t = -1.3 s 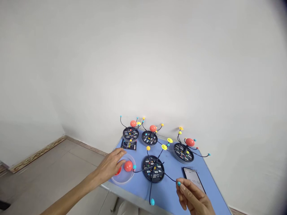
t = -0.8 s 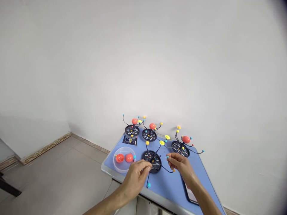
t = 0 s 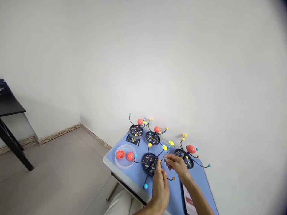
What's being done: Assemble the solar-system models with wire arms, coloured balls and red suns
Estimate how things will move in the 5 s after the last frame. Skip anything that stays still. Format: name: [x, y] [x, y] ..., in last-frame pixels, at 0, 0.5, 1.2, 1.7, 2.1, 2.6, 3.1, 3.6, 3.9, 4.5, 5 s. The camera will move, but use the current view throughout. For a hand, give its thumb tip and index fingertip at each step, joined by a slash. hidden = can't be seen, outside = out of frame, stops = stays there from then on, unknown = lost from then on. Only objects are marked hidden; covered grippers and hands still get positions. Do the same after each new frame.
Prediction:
left hand: [165, 170]/[161, 160] [161, 166]/[161, 158] [161, 163]/[163, 160] [162, 161]/[165, 162] [160, 161]/[165, 165] [160, 163]/[165, 165] [160, 164]/[165, 163] [159, 166]/[159, 157] [159, 169]/[160, 159] [146, 190]/[154, 181] [119, 151]/[123, 154]
right hand: [164, 159]/[163, 158] [162, 158]/[161, 159] [162, 159]/[162, 162] [165, 160]/[160, 163] [166, 161]/[162, 166] [165, 162]/[162, 165] [166, 162]/[162, 166] [175, 165]/[174, 162] [178, 171]/[176, 167] [172, 175]/[169, 168] [159, 173]/[154, 169]

